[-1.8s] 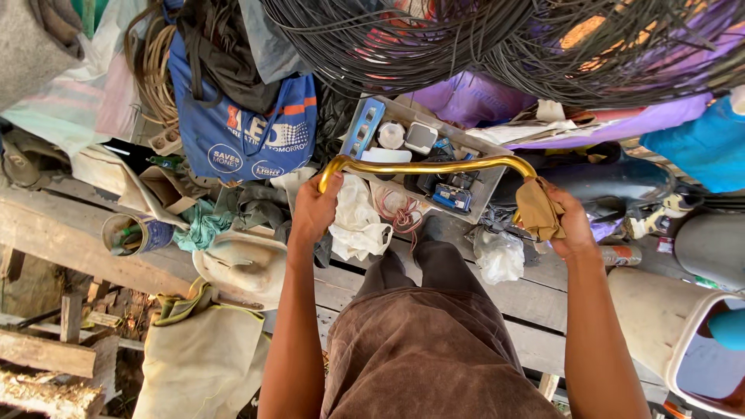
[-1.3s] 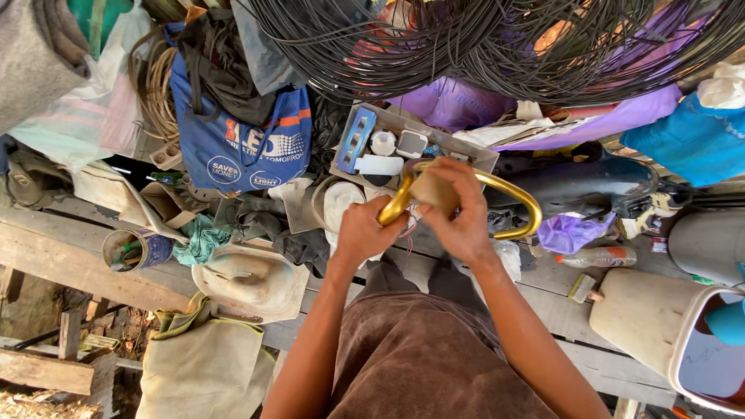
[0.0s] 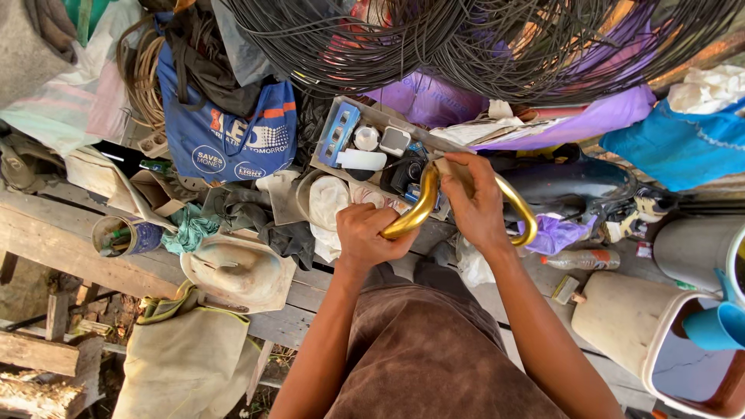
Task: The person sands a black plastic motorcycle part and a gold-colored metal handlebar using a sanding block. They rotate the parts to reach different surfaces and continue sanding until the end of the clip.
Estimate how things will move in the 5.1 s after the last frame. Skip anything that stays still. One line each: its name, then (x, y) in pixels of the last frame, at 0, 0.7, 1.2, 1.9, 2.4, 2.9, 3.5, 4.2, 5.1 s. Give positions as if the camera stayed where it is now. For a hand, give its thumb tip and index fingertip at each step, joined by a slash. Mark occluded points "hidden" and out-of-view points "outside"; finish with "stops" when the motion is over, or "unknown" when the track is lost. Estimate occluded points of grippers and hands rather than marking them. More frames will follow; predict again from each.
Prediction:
gold metal handlebar: (428, 192) (425, 198) (445, 210) (413, 237) (398, 235) (399, 242) (389, 216) (367, 224) (392, 219)
tan sanding block: (454, 175) (445, 162) (454, 187) (441, 202) (414, 216) (424, 219) (415, 221) (426, 209) (430, 216)
left hand: (415, 216)/(387, 230) (407, 225)/(377, 234) (423, 227)/(397, 230) (351, 147)/(386, 155) (361, 173)/(385, 195) (327, 190)/(348, 173) (319, 177)/(342, 186) (253, 187)/(286, 196) (315, 196)/(349, 204)
right hand: (448, 182)/(452, 161) (446, 174)/(446, 145) (431, 197)/(434, 164) (425, 200)/(432, 180) (408, 221)/(399, 189) (417, 219)/(409, 197) (411, 220)/(407, 193) (416, 206)/(413, 184) (427, 209)/(425, 194)

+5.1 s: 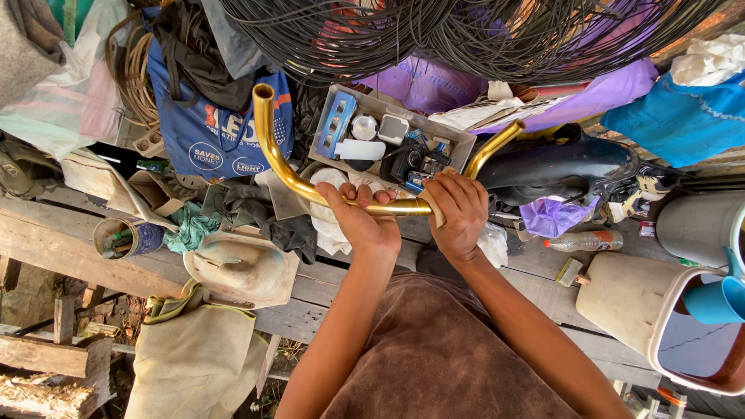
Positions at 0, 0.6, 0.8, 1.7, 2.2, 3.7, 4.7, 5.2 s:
gold metal handlebar: (396, 206) (377, 208) (377, 210) (377, 203) (375, 203) (320, 171) (379, 184) (407, 202)
tan sanding block: (434, 203) (416, 203) (403, 207) (430, 189) (440, 175) (413, 205) (499, 147) (501, 153)
left hand: (316, 185)/(351, 192) (273, 182)/(314, 201) (278, 182)/(319, 201) (262, 175)/(305, 195) (265, 169)/(307, 193) (323, 176)/(346, 201) (405, 207)/(411, 225) (427, 212)/(410, 223)
right hand: (431, 195)/(429, 180) (408, 217)/(407, 186) (388, 224)/(394, 188) (427, 204)/(418, 167) (454, 192)/(429, 162) (418, 222)/(399, 188) (490, 153)/(534, 113) (475, 176)/(505, 119)

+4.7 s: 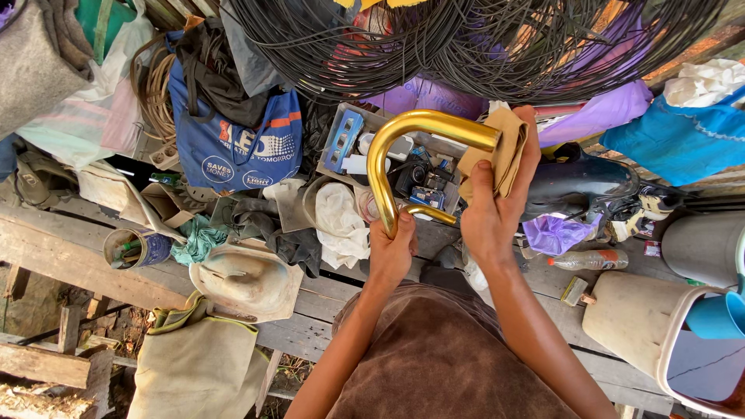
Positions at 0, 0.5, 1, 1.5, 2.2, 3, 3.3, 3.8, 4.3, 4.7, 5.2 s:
gold metal handlebar: (382, 192) (408, 209) (409, 216) (408, 219) (378, 228) (366, 234) (359, 228) (356, 222) (352, 229) (373, 177) (404, 213)
tan sanding block: (495, 155) (498, 161) (504, 159) (506, 181) (547, 218) (506, 220) (447, 240) (429, 234) (441, 234) (495, 197) (442, 203)
left hand: (406, 213)/(412, 231) (428, 218)/(412, 230) (432, 225)/(409, 235) (433, 232)/(412, 220) (298, 154)/(328, 161) (274, 164)/(297, 182) (295, 150)/(306, 173) (297, 146)/(308, 166) (304, 155)/(313, 175) (389, 192)/(380, 189) (425, 230)/(407, 211)
right hand: (487, 160)/(527, 123) (473, 182)/(501, 129) (469, 164)/(492, 151) (468, 182)/(474, 182) (524, 214)/(524, 216) (475, 222)/(489, 195) (439, 264)/(436, 216) (427, 242)/(425, 211) (439, 231)/(433, 213) (490, 208)/(496, 174) (446, 220)/(430, 176)

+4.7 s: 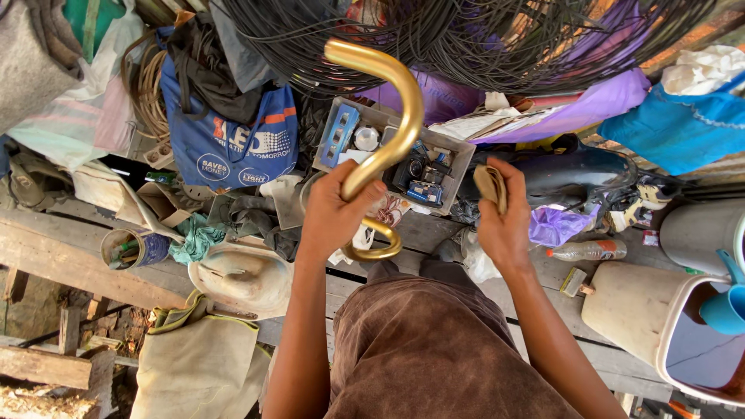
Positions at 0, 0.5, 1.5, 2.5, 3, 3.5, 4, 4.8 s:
gold metal handlebar: (367, 172) (399, 208) (421, 192) (477, 216) (484, 215) (484, 206) (450, 187) (423, 188)
tan sanding block: (491, 187) (438, 196) (515, 218) (540, 219) (530, 214) (530, 202) (489, 191) (473, 206)
left hand: (383, 186)/(375, 184) (422, 224)/(403, 205) (374, 180)/(345, 173) (378, 189)/(416, 203) (393, 186)/(429, 202) (392, 180)/(429, 195) (351, 151)/(390, 170) (328, 131)/(362, 159)
right hand: (487, 199)/(491, 164) (443, 213)/(424, 169) (495, 211)/(505, 200) (529, 226)/(532, 190) (535, 231)/(532, 197) (531, 223)/(524, 181) (502, 215)/(495, 167) (479, 231)/(483, 187)

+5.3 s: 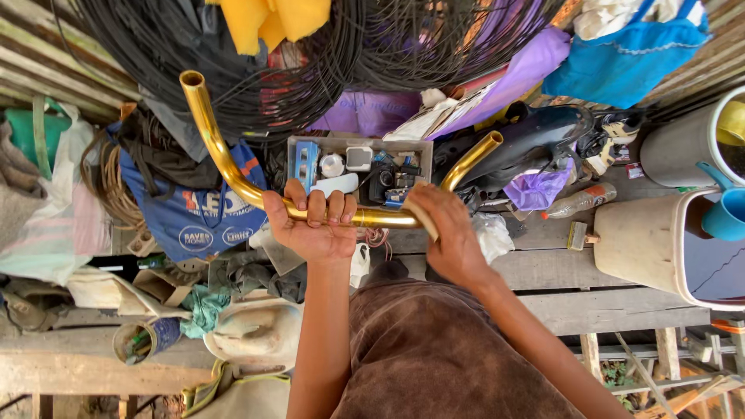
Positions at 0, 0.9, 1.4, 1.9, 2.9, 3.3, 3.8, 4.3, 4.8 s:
gold metal handlebar: (367, 216) (357, 219) (362, 212) (361, 218) (371, 224) (376, 237) (370, 219) (347, 202) (353, 222)
tan sanding block: (421, 215) (426, 207) (441, 192) (392, 213) (446, 234) (442, 233) (382, 232) (365, 218) (369, 209)
left hand: (263, 196)/(301, 210) (253, 196)/(292, 212) (253, 177)/(290, 199) (275, 201)/(312, 215) (252, 133)/(306, 148) (308, 160)/(317, 171) (377, 193)/(366, 195) (354, 173)/(347, 177) (359, 177)/(348, 184)
right hand: (439, 228)/(415, 195) (439, 223)/(414, 185) (462, 204)/(431, 186) (409, 231)/(386, 197) (454, 246)/(449, 220) (428, 244)/(417, 216) (393, 237)/(370, 216) (386, 235)/(356, 213) (390, 219)/(358, 199)

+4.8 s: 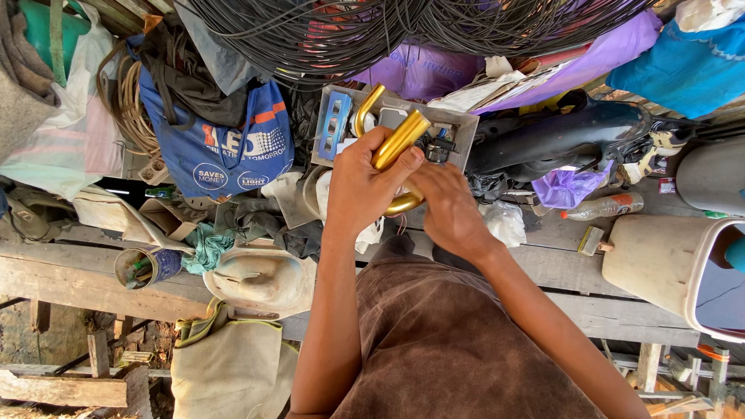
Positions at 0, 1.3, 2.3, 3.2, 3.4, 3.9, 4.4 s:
gold metal handlebar: (405, 198) (413, 218) (429, 193) (401, 182) (403, 179) stops
tan sanding block: (414, 186) (429, 193) (445, 199) (457, 174) (470, 169) (462, 174) (481, 166)
left hand: (423, 150)/(405, 156) (375, 184)/(373, 168) (370, 150)/(398, 165) (313, 151)/(349, 163) (312, 150)/(347, 160) (320, 148)/(357, 157) (316, 153)/(353, 162)
right hand: (434, 201)/(405, 173) (440, 210)/(422, 190) (433, 202)/(443, 185) (461, 198)/(454, 168) (465, 199)/(465, 163) (461, 206)/(460, 170) (475, 198)/(471, 162)

